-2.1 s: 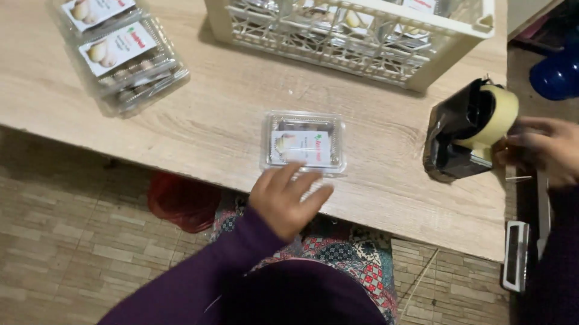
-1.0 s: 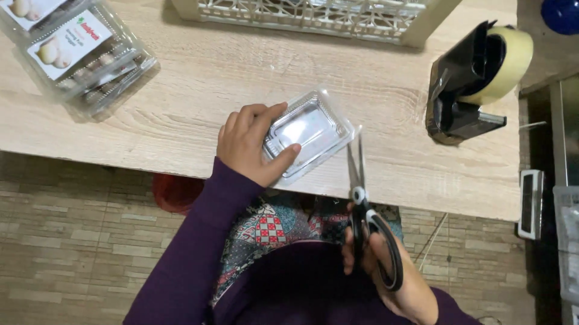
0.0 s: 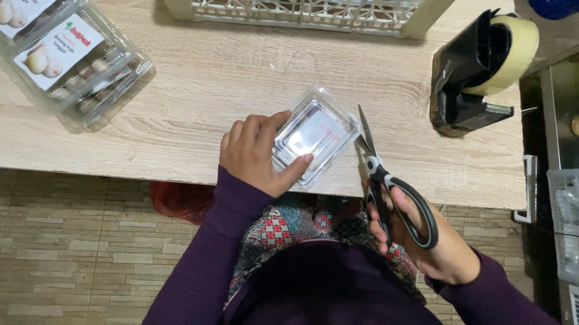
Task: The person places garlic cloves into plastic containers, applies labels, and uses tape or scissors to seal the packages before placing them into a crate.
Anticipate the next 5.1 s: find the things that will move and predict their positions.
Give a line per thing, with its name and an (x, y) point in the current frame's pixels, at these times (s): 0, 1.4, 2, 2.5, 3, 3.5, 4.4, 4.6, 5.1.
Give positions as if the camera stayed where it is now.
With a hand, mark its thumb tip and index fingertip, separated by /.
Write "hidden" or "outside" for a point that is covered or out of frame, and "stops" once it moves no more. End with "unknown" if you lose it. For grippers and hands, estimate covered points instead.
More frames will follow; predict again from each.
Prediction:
black and white scissors: (375, 172) (375, 162) (376, 158) (377, 158) (378, 159) (377, 156) (381, 157) (381, 161) (383, 156)
left hand: (310, 157)/(285, 117) (309, 158)/(286, 119) (305, 156)/(287, 119) (300, 154)/(288, 117) (294, 152)/(287, 114) stops
right hand: (390, 191)/(372, 198) (382, 184)/(375, 193) (388, 174)/(380, 189) (391, 174)/(384, 191) (395, 179)/(389, 194) (395, 176)/(389, 194) (401, 177)/(388, 192) (406, 178)/(389, 193) (400, 179)/(391, 191)

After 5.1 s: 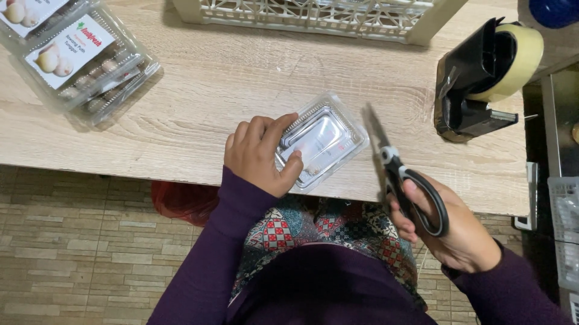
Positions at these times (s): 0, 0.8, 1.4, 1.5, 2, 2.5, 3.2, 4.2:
clear plastic garlic container with label: (319, 142) (310, 147) (289, 140) (289, 140) (305, 116) stops
black and white scissors: (390, 159) (510, 156) (492, 19) (479, 21) (471, 28) stops
strip of clear tape: hidden hidden hidden hidden hidden hidden (518, 129) (481, 171)
left hand: (297, 153)/(293, 117) (309, 211)/(296, 189) (224, 156)/(235, 145) (247, 163)/(244, 148) (308, 165)/(315, 138) (465, 154)/(461, 114) (484, 133)/(472, 115) (491, 137)/(469, 142)
right hand: (405, 182)/(396, 194) (498, 200)/(502, 166) (517, 53)/(530, 55) (519, 22)/(523, 32) (538, 120)/(523, 127) (522, 104)/(506, 115) (547, 145)/(538, 156) (484, 202)/(471, 205)

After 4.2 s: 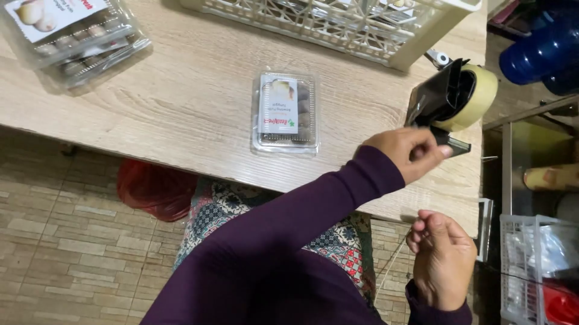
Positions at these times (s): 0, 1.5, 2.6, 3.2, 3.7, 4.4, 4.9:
strip of clear tape: (436, 185) (472, 164) (449, 174) (445, 175) (434, 177) (422, 186) (439, 237)
left hand: (446, 152)/(428, 156) (498, 91)/(491, 80) (485, 114)/(502, 91) (469, 125)/(507, 92) (472, 133)/(502, 94) (473, 133)/(504, 97) (493, 204)/(484, 165)
right hand: (435, 213)/(425, 216) (455, 204)/(439, 196) (440, 204)/(425, 197) (434, 206)/(419, 201) (433, 200)/(416, 199) (422, 199)/(409, 209) (452, 251)/(438, 259)

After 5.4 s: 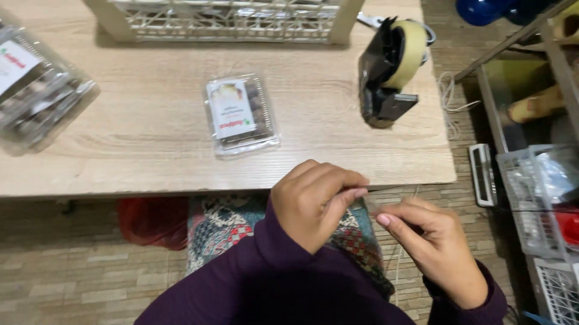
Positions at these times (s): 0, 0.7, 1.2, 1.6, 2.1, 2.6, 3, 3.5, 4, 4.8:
strip of clear tape: (371, 204) (330, 222) (324, 243) (302, 224) (267, 236) (263, 209) (257, 159) (254, 154) stops
left hand: (366, 187)/(364, 181) (336, 257)/(329, 246) (297, 254)/(254, 244) (289, 230)/(252, 218) (243, 218)/(233, 209) (237, 205)/(218, 192) (226, 164)/(193, 129) (224, 156)/(200, 131) stops
right hand: (382, 218)/(372, 214) (338, 219)/(325, 210) (350, 202)/(335, 177) (327, 230)/(322, 210) (295, 243)/(295, 248) (295, 210)/(311, 195) (290, 153)/(308, 127) (287, 146)/(301, 119) (283, 143)/(298, 117) (282, 142)/(298, 117)

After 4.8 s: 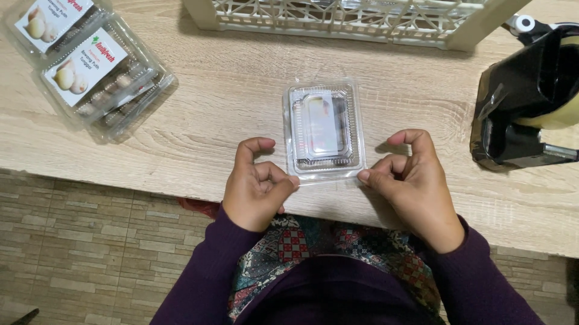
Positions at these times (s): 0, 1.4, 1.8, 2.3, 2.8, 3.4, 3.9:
strip of clear tape: (327, 180) (331, 185) (331, 180) (351, 177) (345, 180) (343, 181) (334, 182)
left hand: (296, 180)/(274, 150) (301, 185)/(282, 152) (298, 174)/(272, 139) (339, 178)/(348, 143) (339, 187)/(346, 145) (334, 186)/(344, 145) (314, 183)/(338, 148)
right hand: (364, 174)/(390, 147) (365, 178)/(380, 163) (366, 173)/(379, 161) (371, 165)/(385, 150) (352, 179)/(354, 177) (356, 177)/(358, 180) (359, 169)/(364, 176)

